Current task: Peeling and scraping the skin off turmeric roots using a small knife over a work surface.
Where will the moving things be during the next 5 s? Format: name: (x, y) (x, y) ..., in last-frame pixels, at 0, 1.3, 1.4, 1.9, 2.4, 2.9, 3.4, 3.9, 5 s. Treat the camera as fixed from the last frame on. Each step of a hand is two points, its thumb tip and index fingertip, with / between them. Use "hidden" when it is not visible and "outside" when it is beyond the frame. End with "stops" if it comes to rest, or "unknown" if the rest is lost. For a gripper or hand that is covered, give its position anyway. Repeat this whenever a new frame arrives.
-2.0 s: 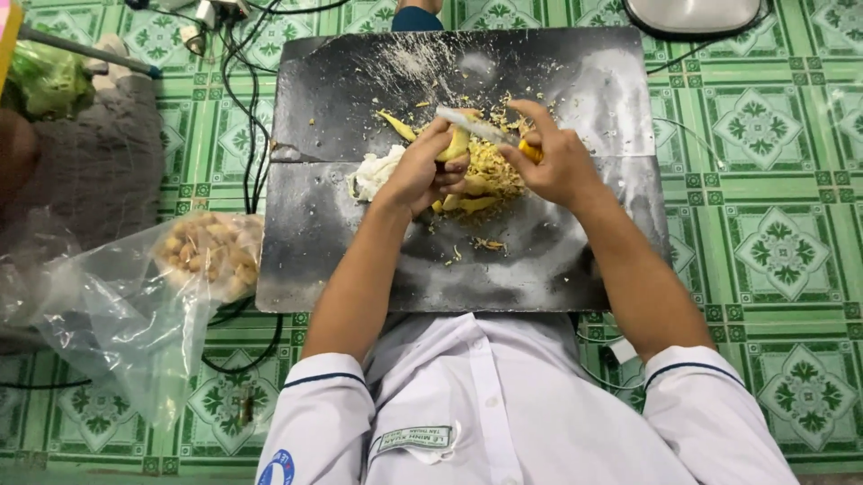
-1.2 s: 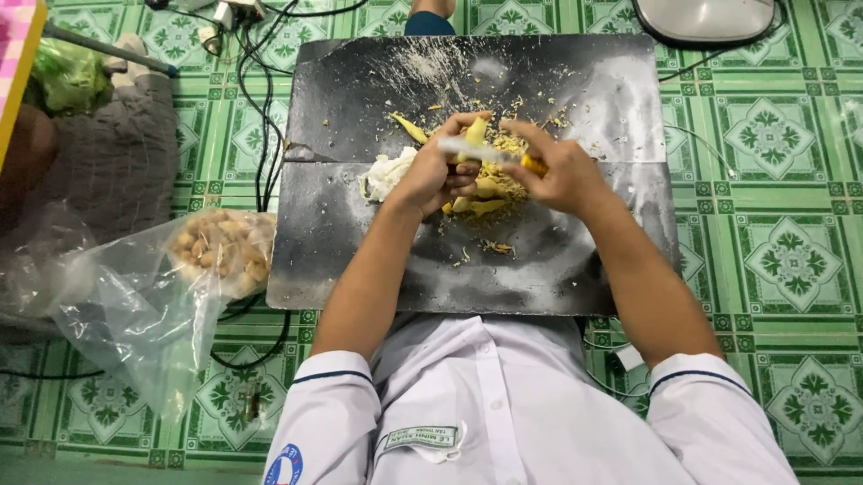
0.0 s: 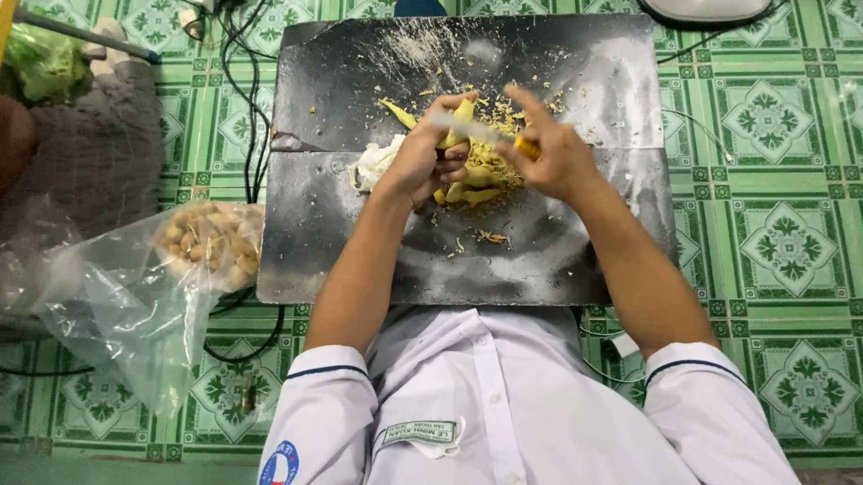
curved yellow turmeric root: (458, 125) (455, 133) (458, 127) (456, 126) (457, 121) (453, 120) (456, 119) (459, 111) (443, 107)
left hand: (456, 114)/(477, 93) (448, 114)/(472, 92) (454, 117)/(474, 97) (450, 114)/(472, 95) (449, 111)/(470, 89) (443, 104)/(467, 86) (448, 103)/(469, 84) (457, 114)/(464, 108) (444, 112)/(443, 103)
right hand: (498, 143)/(508, 85) (499, 141)/(516, 87) (493, 156)/(502, 103) (492, 156)/(498, 101) (494, 153)/(499, 101) (495, 149)/(503, 95) (497, 145)/(507, 92) (496, 140)/(510, 89) (499, 136)/(514, 89)

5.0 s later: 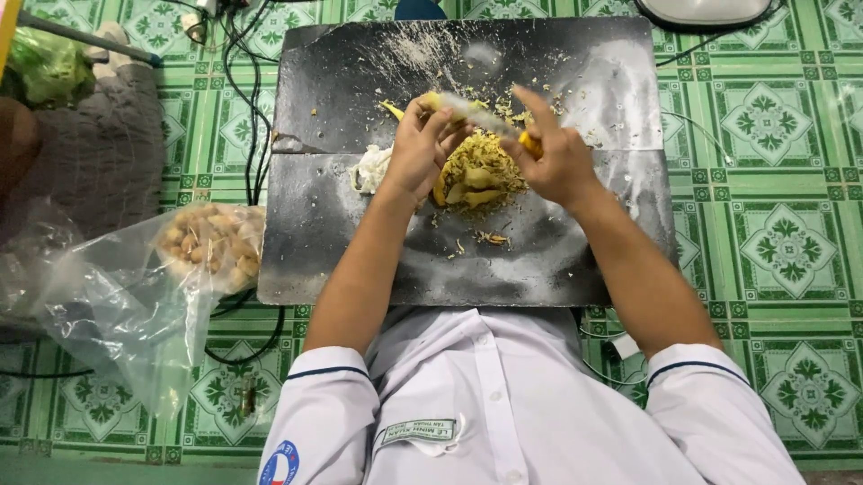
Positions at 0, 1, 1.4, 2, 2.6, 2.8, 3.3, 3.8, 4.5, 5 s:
small knife with yellow handle: (495, 124) (503, 114) (512, 107) (494, 124) (491, 122) (485, 135) (493, 128) (495, 120) stops
left hand: (446, 112)/(446, 102) (454, 115)/(451, 105) (442, 110)/(451, 107) (438, 102)/(462, 111) (440, 104)/(462, 119) (440, 103)/(465, 123) (439, 104)/(457, 130) stops
right hand: (501, 136)/(517, 89) (510, 123)/(524, 81) (511, 124)/(525, 82) (501, 135)/(510, 90) (495, 135)/(505, 88) (492, 145)/(499, 99) (498, 139)/(497, 99) (504, 131)/(508, 91) (499, 133)/(514, 82) (500, 133)/(509, 89)

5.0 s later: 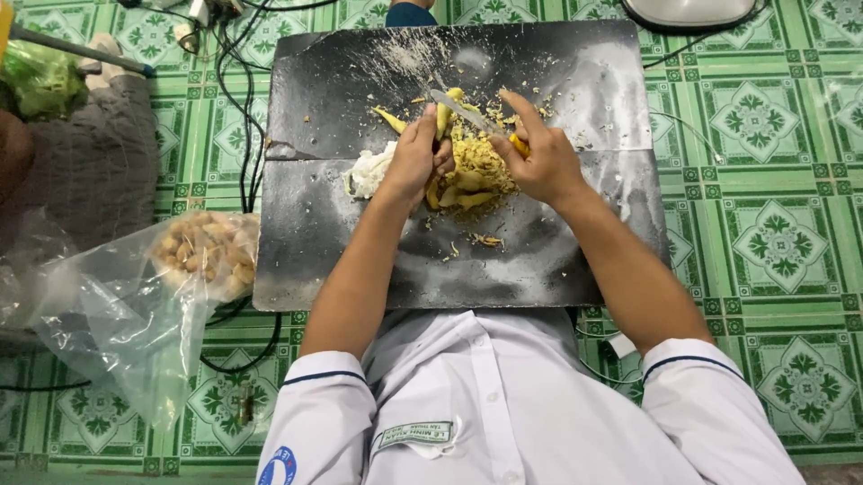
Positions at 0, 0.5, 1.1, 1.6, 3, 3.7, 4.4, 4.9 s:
left hand: (429, 104)/(447, 133) (433, 108)/(452, 132) (429, 106)/(448, 129) (435, 108)/(456, 128) (436, 106)/(459, 136) (439, 107)/(462, 133) (439, 112)/(464, 110) (438, 112)/(463, 109)

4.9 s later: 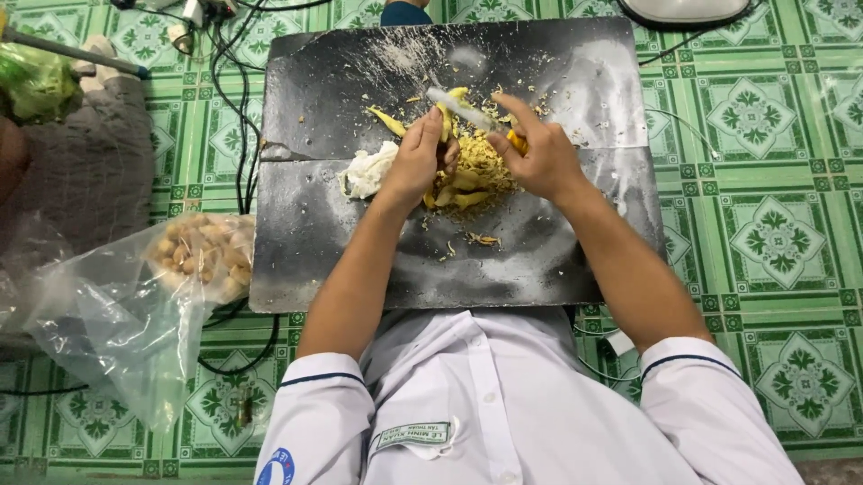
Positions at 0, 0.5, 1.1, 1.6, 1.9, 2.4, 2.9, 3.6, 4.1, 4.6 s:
small knife with yellow handle: (481, 121) (482, 125) (477, 129) (480, 126) (481, 127) (488, 116) (482, 128) (494, 117) (499, 112) (489, 120)
left hand: (433, 109)/(459, 106) (435, 111)/(462, 115) (436, 112)/(452, 135) (440, 112)/(455, 135) (438, 113)/(453, 135) (433, 113)/(455, 134) (435, 114)/(455, 136) (431, 111)/(452, 131) (430, 110)/(454, 121) (447, 115)/(454, 119)
right hand: (485, 133)/(489, 95) (487, 137)/(488, 102) (484, 142)/(485, 105) (485, 141)/(485, 106) (487, 138)/(484, 106) (494, 135)/(497, 94) (487, 142)/(485, 104) (498, 130)/(494, 96) (504, 123)/(506, 88) (495, 133)/(502, 94)

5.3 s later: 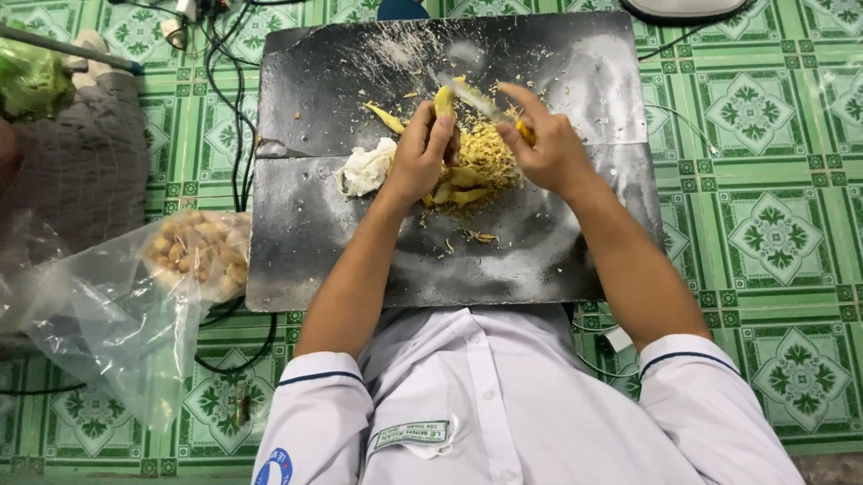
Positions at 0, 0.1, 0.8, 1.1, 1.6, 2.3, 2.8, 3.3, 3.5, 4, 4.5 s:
small knife with yellow handle: (494, 112) (492, 113) (491, 117) (490, 113) (498, 107) (486, 121) (480, 122) (487, 114) (498, 101) (484, 117) (480, 124)
right hand: (499, 121)/(499, 85) (499, 123)/(500, 86) (496, 126)/(500, 86) (497, 128)/(498, 87) (504, 116)/(498, 85) (491, 133)/(488, 94) (489, 136)/(490, 91) (494, 126)/(504, 75) (503, 117)/(517, 68) (492, 128)/(501, 80) (486, 139)/(493, 87)

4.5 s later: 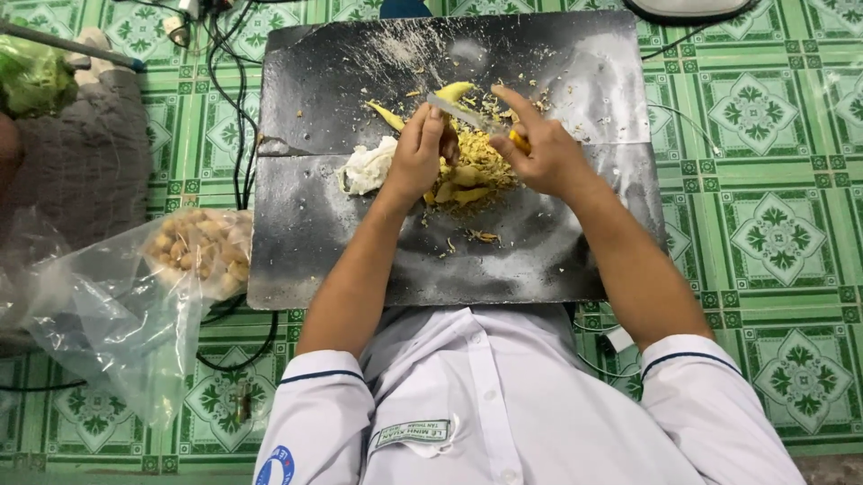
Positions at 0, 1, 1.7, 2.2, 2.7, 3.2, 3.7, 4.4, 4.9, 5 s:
right hand: (488, 138)/(495, 86) (497, 125)/(502, 80) (490, 133)/(489, 90) (487, 139)/(482, 99) (488, 140)/(480, 103) (491, 128)/(490, 86) (492, 129)/(498, 81) (486, 140)/(486, 97) (484, 142)/(477, 102) (489, 129)/(486, 93)

